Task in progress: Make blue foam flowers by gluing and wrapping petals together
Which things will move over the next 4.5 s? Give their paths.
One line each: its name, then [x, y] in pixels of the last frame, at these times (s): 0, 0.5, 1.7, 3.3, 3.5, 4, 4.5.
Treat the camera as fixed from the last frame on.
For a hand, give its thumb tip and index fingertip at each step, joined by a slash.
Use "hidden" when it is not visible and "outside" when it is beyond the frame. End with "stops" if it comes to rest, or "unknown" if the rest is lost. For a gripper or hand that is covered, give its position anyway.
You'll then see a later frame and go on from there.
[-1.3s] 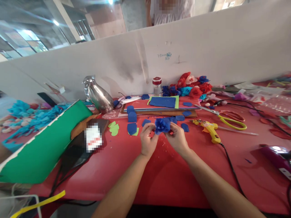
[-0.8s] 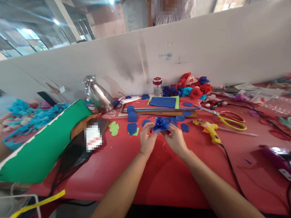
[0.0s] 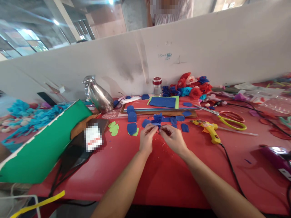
blue foam flower: [157, 120] [155, 118] [155, 118] hidden [147, 116] [157, 119] [162, 121]
blue foam petal: [145, 123] [145, 123] [145, 123] [149, 124] [157, 126] [162, 129] [165, 128]
right hand: [161, 131]/[158, 132] [158, 131]/[157, 131] [160, 133]/[157, 134] [153, 126]/[150, 127] [159, 122]/[160, 123] [161, 129]/[157, 130] [164, 128]/[163, 128]

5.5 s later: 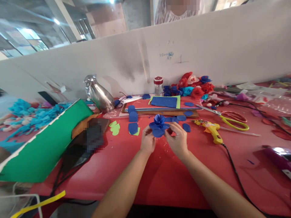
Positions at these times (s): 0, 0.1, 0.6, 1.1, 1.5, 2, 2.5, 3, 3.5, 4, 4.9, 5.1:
blue foam flower: [159, 122] [159, 122] [158, 122] [158, 122] [159, 121] [156, 119] [145, 115] [152, 116] [153, 116] [156, 117] [161, 120] [161, 120]
blue foam petal: [158, 132] [158, 132] [157, 132] [158, 131] [158, 130] [163, 125] [157, 126] [152, 127] stops
blue foam petal: [175, 128] [175, 128] [175, 128] [175, 128] [175, 128] [175, 128] [175, 128] [175, 128] [175, 128] [175, 128] [169, 132] [168, 131]
left hand: [158, 127]/[157, 129] [158, 127]/[157, 129] [158, 132]/[155, 129] [158, 131]/[156, 129] [158, 130]/[156, 130] [159, 126]/[156, 128] [147, 120]/[149, 125] [155, 122]/[156, 125] [159, 126]/[158, 125] unknown
right hand: [166, 129]/[163, 130] [166, 129]/[163, 131] [165, 130]/[163, 135] [164, 130]/[165, 137] [163, 129]/[163, 134] [162, 127]/[161, 130] [161, 129]/[161, 119] [192, 128]/[188, 130] [186, 128]/[184, 129] [182, 128]/[180, 128] [169, 130]/[170, 131] [168, 130]/[169, 131]

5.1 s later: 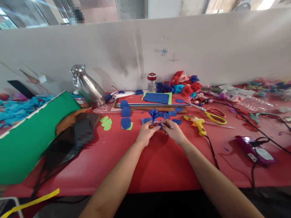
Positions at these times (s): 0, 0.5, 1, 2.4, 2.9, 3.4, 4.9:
blue foam flower: [154, 114] [146, 113] [150, 115] [143, 113] [151, 116] [159, 119] [159, 119]
blue foam petal: [161, 125] [155, 122] [160, 123] [152, 123] [163, 130] [162, 136] [162, 136]
yellow hot glue gun: [199, 124] [199, 124] [199, 124] [199, 124] [199, 124] [209, 120] [183, 137]
left hand: [161, 126]/[159, 124] [155, 122]/[151, 122] [158, 125]/[154, 124] [151, 118]/[147, 121] [161, 125]/[157, 126] [163, 131]/[160, 132] [161, 132]/[161, 133]
right hand: [160, 124]/[161, 126] [171, 120]/[170, 121] [161, 123]/[160, 123] [164, 120]/[164, 119] [188, 121]/[190, 121] [196, 124]/[199, 123] [178, 140]/[184, 147]

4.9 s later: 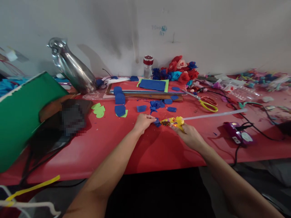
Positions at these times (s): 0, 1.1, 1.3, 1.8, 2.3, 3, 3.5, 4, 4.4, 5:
blue foam flower: [154, 107] [147, 102] [140, 97] [147, 100] [145, 98] [139, 97] [148, 109] [144, 101] stops
blue foam petal: [157, 122] [154, 115] [152, 111] [153, 116] [157, 108] [162, 102] [161, 101] [160, 101] [158, 102] [157, 103]
yellow hot glue gun: [177, 123] [201, 108] [198, 108] [196, 111] stops
left hand: [156, 120]/[156, 120] [153, 111]/[152, 111] [149, 107]/[148, 106] [152, 111]/[148, 109] [146, 107]/[148, 108] [143, 103]/[143, 107] [151, 109]/[149, 111] [148, 107]/[145, 110] [149, 107]/[146, 109] [152, 108]/[150, 110]
right hand: [173, 127]/[178, 133] [193, 111]/[195, 115] [195, 112]/[198, 115] [152, 112]/[150, 113] [159, 105]/[158, 106] [165, 99]/[165, 101] [165, 98]/[165, 100] [164, 99]/[165, 100] [161, 101]/[163, 103] [159, 102]/[160, 104]

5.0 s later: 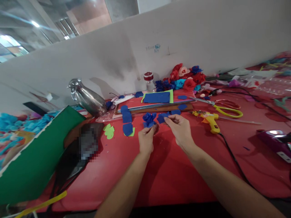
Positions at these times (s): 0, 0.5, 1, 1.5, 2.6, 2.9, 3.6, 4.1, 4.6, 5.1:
right hand: [164, 118]/[166, 119] [161, 120]/[163, 120] [160, 120]/[162, 121] [160, 125]/[159, 123] [158, 125]/[159, 125] [158, 125]/[158, 125] [158, 125]/[156, 127] [156, 124]/[156, 125] stops

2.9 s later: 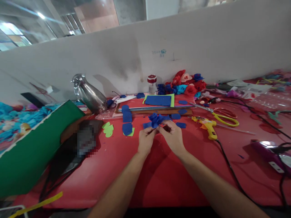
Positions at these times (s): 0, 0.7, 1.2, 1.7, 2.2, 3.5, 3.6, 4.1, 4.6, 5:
blue foam flower: [156, 119] [155, 119] [152, 118] [156, 121] [156, 119] [160, 123] [161, 124] [162, 125] [160, 125] [155, 122]
left hand: [159, 129]/[160, 127] [159, 129]/[158, 128] [157, 127]/[153, 130] [158, 129]/[155, 132] [156, 130]/[153, 132] [157, 129]/[156, 129] [156, 129]/[157, 130] [157, 131]/[160, 131] [157, 131]/[159, 131] [156, 128]/[157, 128]
right hand: [159, 127]/[159, 127] [159, 127]/[156, 129] [157, 126]/[157, 126] [157, 127]/[157, 128] [156, 127]/[157, 128] [158, 132]/[155, 132] [159, 133]/[156, 134] [158, 133]/[155, 136] [158, 133]/[155, 137] [157, 133]/[153, 136]

